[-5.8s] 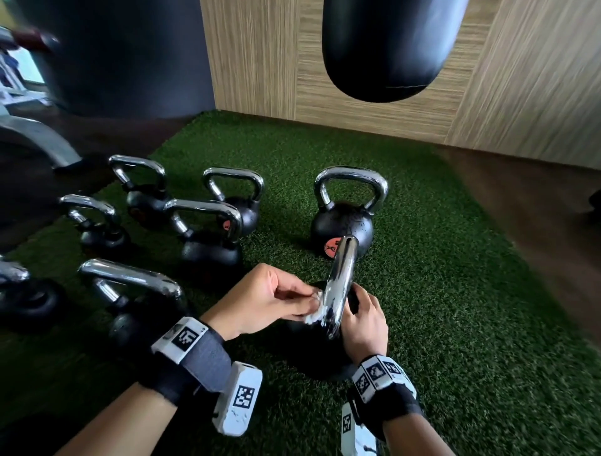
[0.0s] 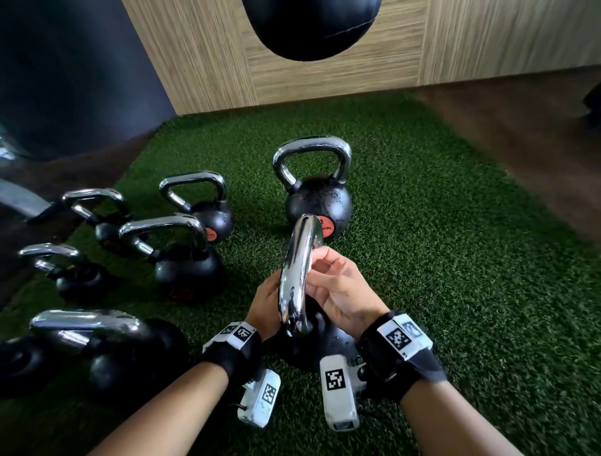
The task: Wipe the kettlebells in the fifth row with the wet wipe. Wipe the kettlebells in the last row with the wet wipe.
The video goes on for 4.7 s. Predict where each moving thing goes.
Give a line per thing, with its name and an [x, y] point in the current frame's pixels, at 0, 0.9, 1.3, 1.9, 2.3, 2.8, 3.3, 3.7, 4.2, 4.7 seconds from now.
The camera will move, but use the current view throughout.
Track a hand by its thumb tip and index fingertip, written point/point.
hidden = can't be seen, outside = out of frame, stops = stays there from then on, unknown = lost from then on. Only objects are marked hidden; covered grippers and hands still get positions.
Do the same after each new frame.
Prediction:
white wet wipe: hidden hidden [327, 246] [343, 257] [355, 265] [374, 277] [336, 149] [314, 125] [307, 141] [344, 147]
black kettlebell with chrome handle: [306, 324] [312, 320] [314, 311] [316, 308] [318, 306] [317, 311] [326, 277] hidden hidden hidden
left hand: [288, 281]/[295, 285] [296, 277]/[306, 274] [285, 250]/[293, 249] [271, 290]/[304, 232] [267, 267]/[312, 227] [300, 260]/[307, 228] [283, 203]/[293, 194] [314, 203]/[318, 172] [330, 218]/[326, 172] [331, 219]/[325, 171]
right hand: [300, 273]/[303, 259] [313, 242]/[319, 247] [324, 235]/[327, 219] [346, 239]/[337, 238] [363, 265]/[352, 257] [363, 265]/[337, 254] [328, 136]/[326, 141] [319, 121]/[313, 113] [313, 140]/[305, 134] [346, 141]/[347, 136]

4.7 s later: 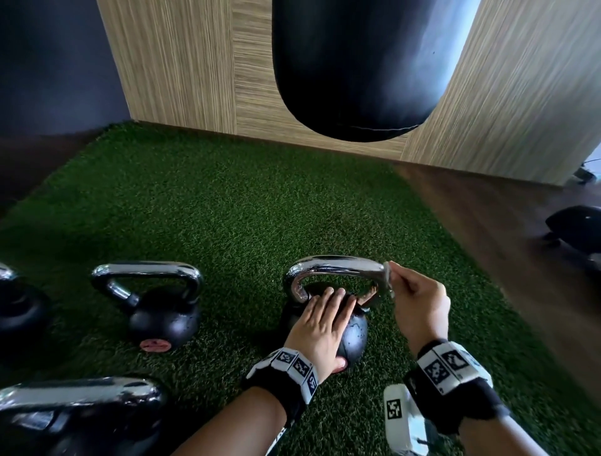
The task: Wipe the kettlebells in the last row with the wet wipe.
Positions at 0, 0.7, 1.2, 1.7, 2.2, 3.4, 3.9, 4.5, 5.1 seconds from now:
white wet wipe: [386, 277] [371, 325] [353, 300] [332, 245] [311, 256] hidden hidden [322, 272] [330, 246]
black kettlebell with chrome handle: [331, 315] [332, 316] [336, 331] [330, 322] [329, 319] [328, 319] [334, 321] [329, 324] [329, 323]
left hand: [348, 360]/[350, 294] [345, 357]/[350, 296] [351, 283]/[355, 291] [331, 249]/[331, 228] [303, 252]/[300, 267] [300, 291]/[292, 308] [321, 267]/[312, 275] [320, 276]/[320, 267] [336, 241]/[334, 242]
right hand: [391, 272]/[391, 263] [371, 325]/[363, 317] [357, 293]/[366, 280] [353, 311]/[360, 302] [343, 298]/[349, 306] [339, 307]/[349, 297] [350, 364]/[335, 339] [323, 303]/[333, 294] [323, 303]/[332, 290]

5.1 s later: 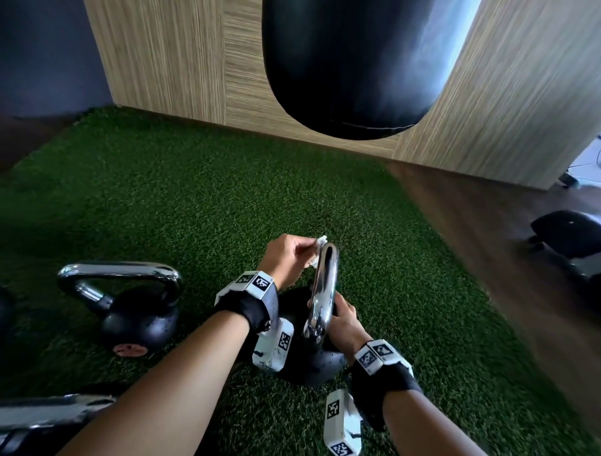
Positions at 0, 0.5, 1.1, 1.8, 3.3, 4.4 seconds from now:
white wet wipe: [318, 249] [321, 251] [303, 311] [294, 315] [355, 292] [342, 275]
left hand: [325, 244]/[322, 244] [324, 250]/[324, 250] [300, 317]/[308, 305] [298, 318]/[294, 307] [339, 351]/[301, 291] [312, 358]/[290, 315]
right hand: [309, 307]/[319, 293] [313, 308]/[326, 288] [309, 305]/[324, 287] [307, 307]/[325, 289] [353, 281]/[364, 281] [345, 267]/[339, 269]

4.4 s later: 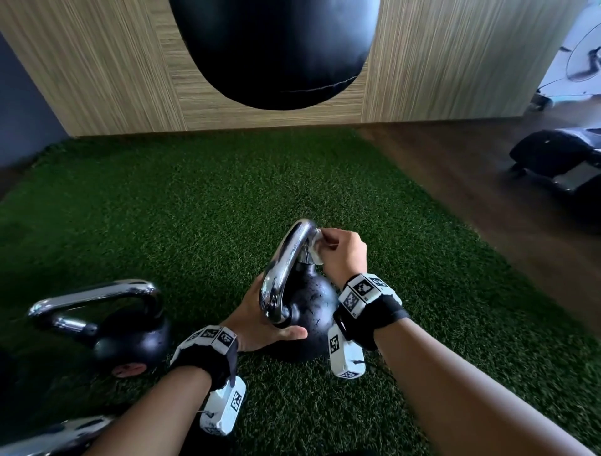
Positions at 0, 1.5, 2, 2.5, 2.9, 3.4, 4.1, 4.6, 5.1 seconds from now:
white wet wipe: [316, 246] [290, 324] [300, 311] [288, 292] [300, 253] [311, 238] [309, 251] [313, 255] [327, 261]
left hand: [304, 334]/[279, 298] [304, 334]/[295, 292] [304, 333]/[285, 277] [305, 333]/[289, 287] [307, 331]/[288, 286] [306, 334]/[281, 279] [308, 333]/[280, 277] [303, 307]/[292, 252] [266, 279]/[283, 226]
right hand: [318, 238]/[312, 241] [287, 320]/[290, 311] [291, 301]/[278, 299] [287, 282]/[276, 270] [285, 267]/[304, 251] [303, 241]/[316, 230] [299, 252]/[319, 238] [306, 242]/[293, 218] [327, 247]/[321, 244]

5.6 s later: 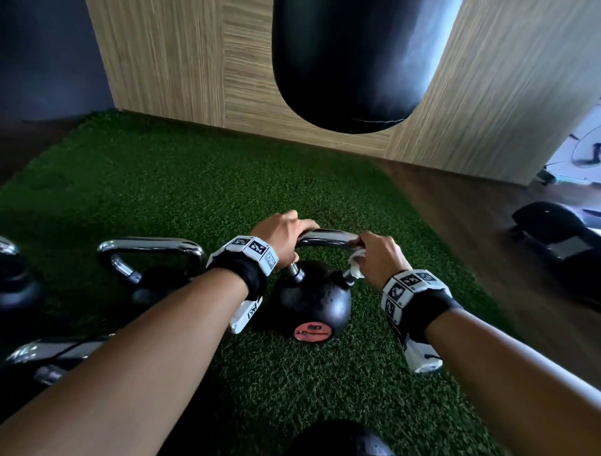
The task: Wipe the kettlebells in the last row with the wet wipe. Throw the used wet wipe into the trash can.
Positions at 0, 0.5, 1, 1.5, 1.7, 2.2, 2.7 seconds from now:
white wet wipe: [356, 263] [411, 308] hidden hidden hidden hidden hidden
left hand: [295, 255]/[315, 224] [308, 308]/[315, 285] unknown
right hand: [357, 256]/[357, 249] [421, 296]/[405, 304] unknown

